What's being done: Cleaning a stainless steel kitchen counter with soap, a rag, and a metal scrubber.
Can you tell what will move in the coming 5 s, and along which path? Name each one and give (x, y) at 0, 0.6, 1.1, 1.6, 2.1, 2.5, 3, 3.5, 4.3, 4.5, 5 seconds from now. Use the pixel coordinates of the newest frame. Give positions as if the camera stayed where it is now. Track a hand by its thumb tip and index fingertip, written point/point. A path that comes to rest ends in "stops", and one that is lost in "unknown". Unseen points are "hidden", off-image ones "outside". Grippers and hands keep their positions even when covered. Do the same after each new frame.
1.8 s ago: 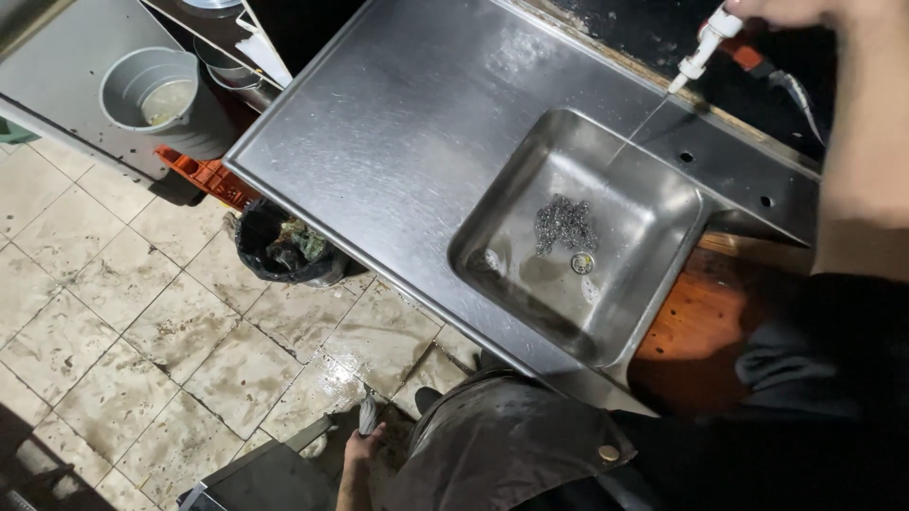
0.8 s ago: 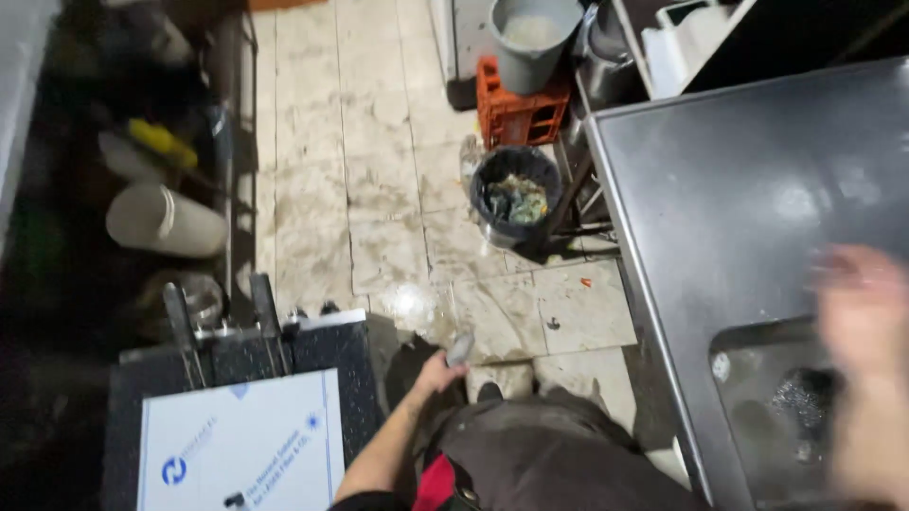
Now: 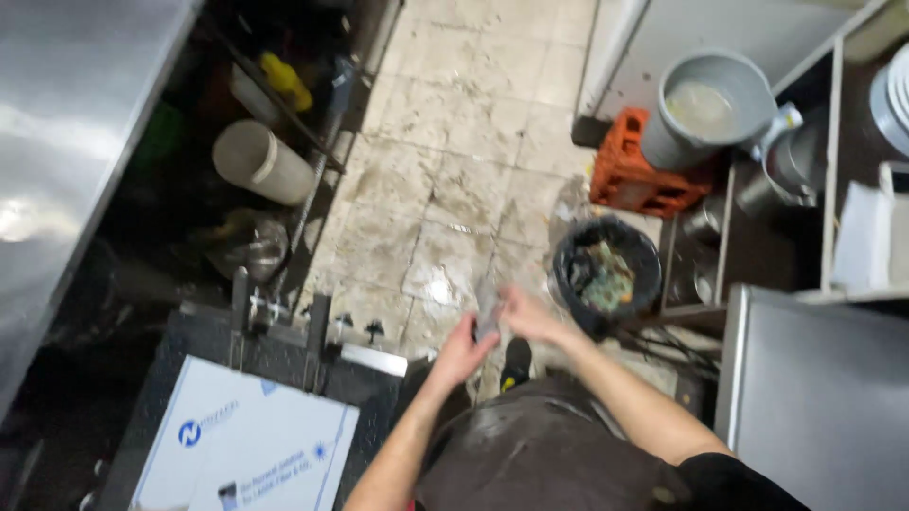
small gray rag: (486, 309) (483, 227) (529, 144) outside hidden hidden hidden hidden hidden hidden hidden
left hand: (497, 334)/(480, 315) (482, 235)/(488, 227) unknown
right hand: (495, 310)/(502, 290) (486, 224)/(481, 216) (533, 150)/(528, 142) outside outside (561, 19)/(565, 36) outside outside outside outside outside

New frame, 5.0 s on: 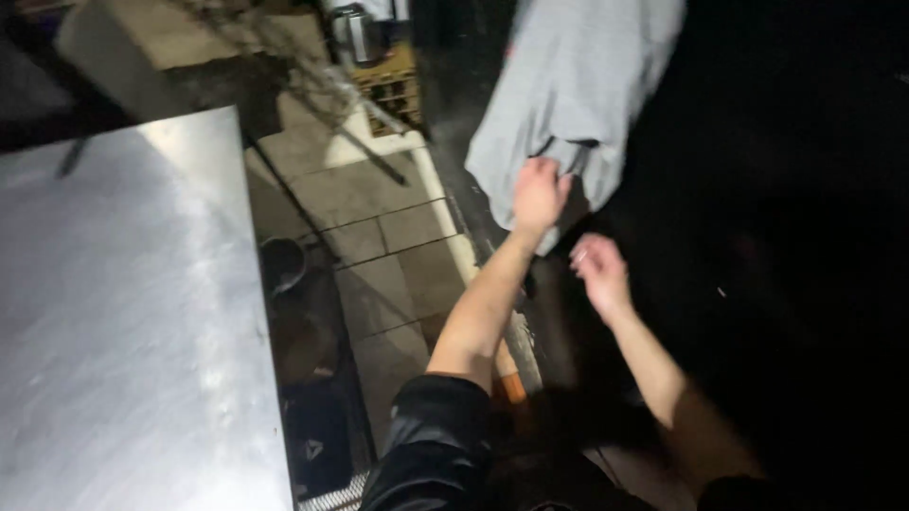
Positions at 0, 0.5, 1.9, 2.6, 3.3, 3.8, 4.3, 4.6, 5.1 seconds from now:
light gray sweatshirt: (575, 99) (574, 105) (602, 61) (571, 101) (564, 106) (564, 102) (567, 113) (572, 137) (573, 114)
left hand: (570, 178)/(556, 166) (537, 173)/(565, 175) (535, 206)/(534, 183) (505, 195)/(533, 180) (521, 211)/(538, 207) (531, 202)/(543, 183) (527, 189)/(524, 175) (489, 189)/(534, 166) (585, 251)/(570, 184)
right hand: (581, 251)/(582, 242) (560, 198)/(555, 180) (551, 224)/(532, 199) (533, 188)/(543, 162) (514, 226)/(501, 195) (629, 212)/(560, 170) (528, 260)/(550, 196) (532, 216)/(514, 201) (558, 216)/(544, 187)

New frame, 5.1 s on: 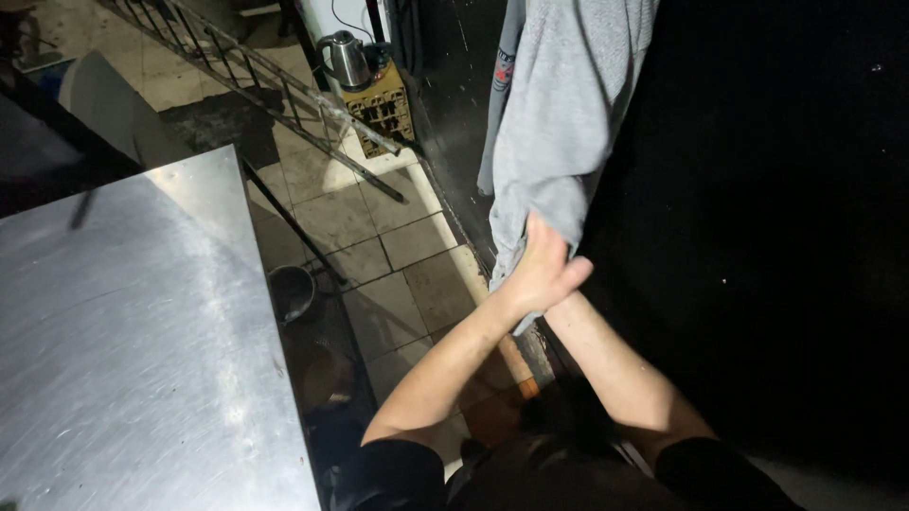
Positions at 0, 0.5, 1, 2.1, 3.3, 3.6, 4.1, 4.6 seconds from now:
light gray sweatshirt: (568, 128) (569, 144) (573, 130) (575, 144) (590, 95) (579, 114) (580, 104) (584, 97)
left hand: (594, 262)/(572, 197) (505, 218)/(530, 199) (589, 243)/(589, 195) (514, 228)/(549, 208) (540, 237)/(532, 218) (528, 237)/(537, 212) (578, 296)/(536, 209) (568, 297)/(552, 215)
right hand: (563, 228)/(546, 200) (535, 226)/(534, 200) (551, 206)/(537, 196) (570, 195)/(551, 180) (557, 286)/(570, 217) (563, 244)/(560, 216) (574, 208)/(556, 196) (560, 219)/(567, 210)

